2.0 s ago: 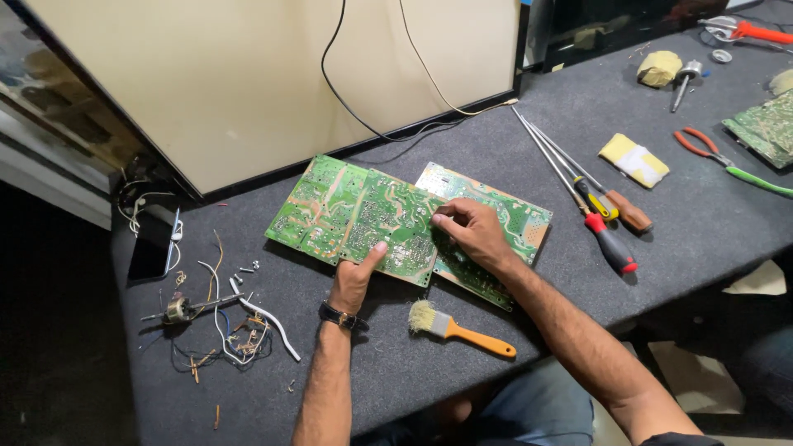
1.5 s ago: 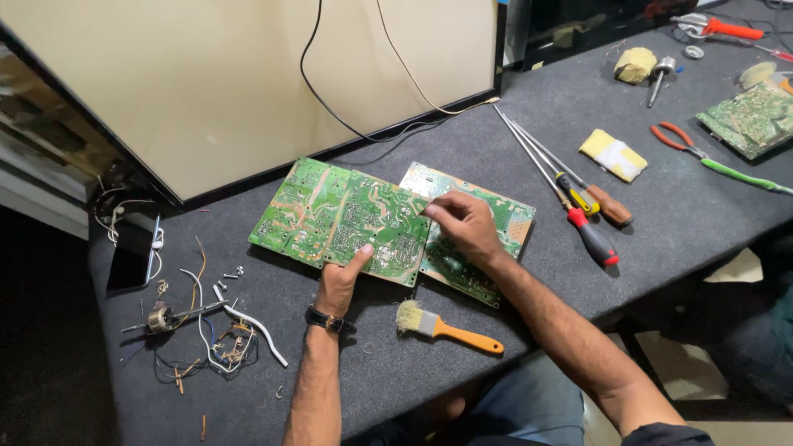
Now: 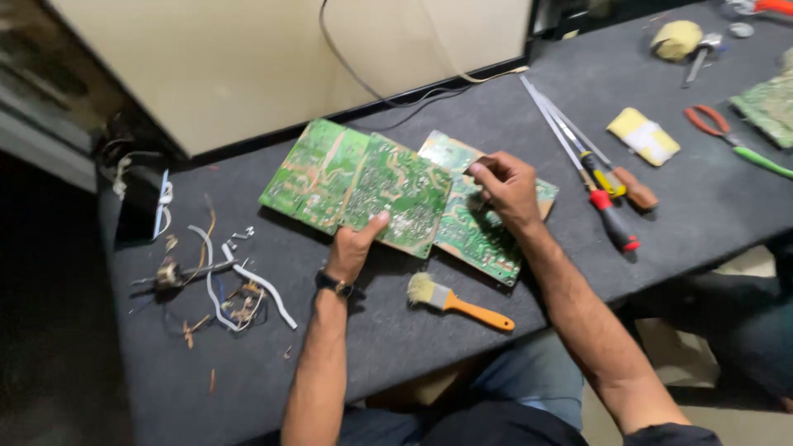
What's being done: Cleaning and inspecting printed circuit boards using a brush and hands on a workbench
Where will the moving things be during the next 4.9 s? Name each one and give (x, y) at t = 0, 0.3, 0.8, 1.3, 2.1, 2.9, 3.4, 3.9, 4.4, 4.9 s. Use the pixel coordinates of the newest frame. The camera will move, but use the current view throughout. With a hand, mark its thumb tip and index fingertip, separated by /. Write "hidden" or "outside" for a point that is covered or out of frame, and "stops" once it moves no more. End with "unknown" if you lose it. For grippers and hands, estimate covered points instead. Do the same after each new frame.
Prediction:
green circuit board: (398, 196) (399, 195) (399, 199) (398, 199) (391, 202) (391, 214) (392, 216) (388, 209) (393, 217) (394, 216)
small flat metal blade: (476, 166) (475, 164) (469, 167) (463, 162) (421, 158) (425, 170) stops
left hand: (385, 227)/(378, 226) (382, 236)/(375, 227) (382, 236)/(375, 226) (358, 205)/(351, 189) (375, 215)/(356, 187) (352, 213)/(351, 191) (369, 226)/(364, 208) (363, 209)/(360, 190) (366, 227)/(364, 213) (368, 230)/(364, 212)
right hand: (474, 166)/(475, 169) (471, 164)/(473, 167) (468, 167)/(470, 169) (459, 162)/(459, 162) (418, 158)/(419, 156) (422, 169)/(425, 170) stops

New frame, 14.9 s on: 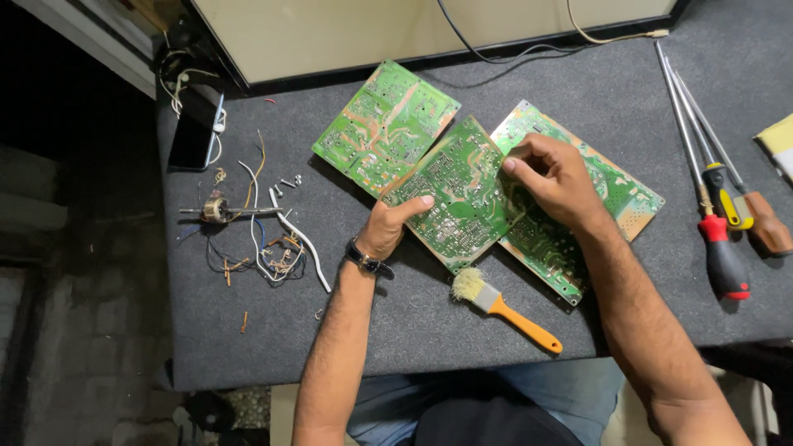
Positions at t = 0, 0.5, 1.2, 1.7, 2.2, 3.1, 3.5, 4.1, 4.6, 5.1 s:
green circuit board: (455, 196) (454, 197) (463, 198) (472, 175) (487, 161) (477, 158) (465, 174) stops
small flat metal blade: (511, 159) (511, 161) (518, 164) (528, 148) (537, 144) (554, 137) (569, 124) (542, 138) stops
left hand: (427, 198)/(426, 171) (422, 202)/(423, 179) (430, 186)/(428, 158) outside/(601, 387) (432, 240)/(443, 197) (444, 143)/(441, 124) (428, 153)/(428, 142) stops
right hand: (506, 159)/(508, 163) (504, 163)/(508, 169) (498, 183)/(507, 189) (515, 159)/(522, 167) (544, 138)/(556, 147) (545, 137)/(548, 143) (565, 120)/(565, 129) (534, 136)/(537, 147) stops

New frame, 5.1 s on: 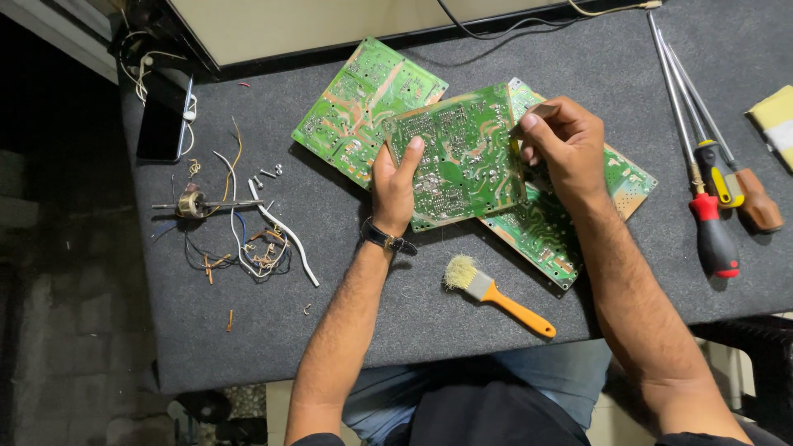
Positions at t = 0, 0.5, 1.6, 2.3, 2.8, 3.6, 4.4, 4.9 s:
green circuit board: (455, 157) (456, 158) (606, 209) (495, 151) (466, 160) stops
small flat metal blade: (533, 116) (539, 111) hidden (620, 81) (551, 107) (543, 110) (538, 113) (539, 117)
left hand: (419, 139)/(414, 118) (420, 136)/(417, 120) (556, 232)/(571, 213) (459, 135)/(453, 130) (426, 135)/(423, 123) (430, 144)/(420, 118) stops
right hand: (525, 117)/(527, 127) (530, 114)/(531, 123) (645, 79)/(632, 88) (630, 78)/(623, 90) (539, 105)/(546, 116) (531, 111)/(532, 121) (532, 113)/(536, 120) (527, 120)/(532, 131)

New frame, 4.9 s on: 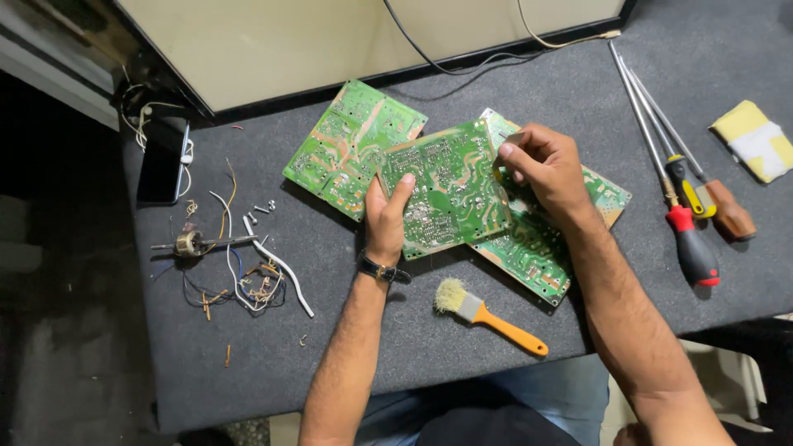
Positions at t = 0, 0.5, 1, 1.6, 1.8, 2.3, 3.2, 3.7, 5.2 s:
green circuit board: (444, 188) (444, 185) (444, 188) (444, 188) (446, 186) (443, 190) (450, 152) (436, 174) (437, 175)
small flat metal blade: (511, 144) (503, 144) (503, 146) (503, 144) (503, 145) (515, 141) (526, 130) (556, 122) (499, 152)
left hand: (410, 173)/(402, 152) (412, 170)/(405, 149) (401, 173)/(396, 153) (403, 169)/(399, 148) (405, 170)/(402, 155) (408, 166)/(406, 149) (390, 221)/(404, 172) (420, 183)/(400, 166) (429, 196)/(414, 172)
right hand: (500, 147)/(505, 156) (491, 150)/(496, 157) (491, 149)/(495, 154) (492, 150)/(495, 153) (493, 149)/(496, 152) (503, 150)/(503, 157) (518, 134)/(507, 143) (549, 120)/(551, 144) (491, 155)/(494, 157)

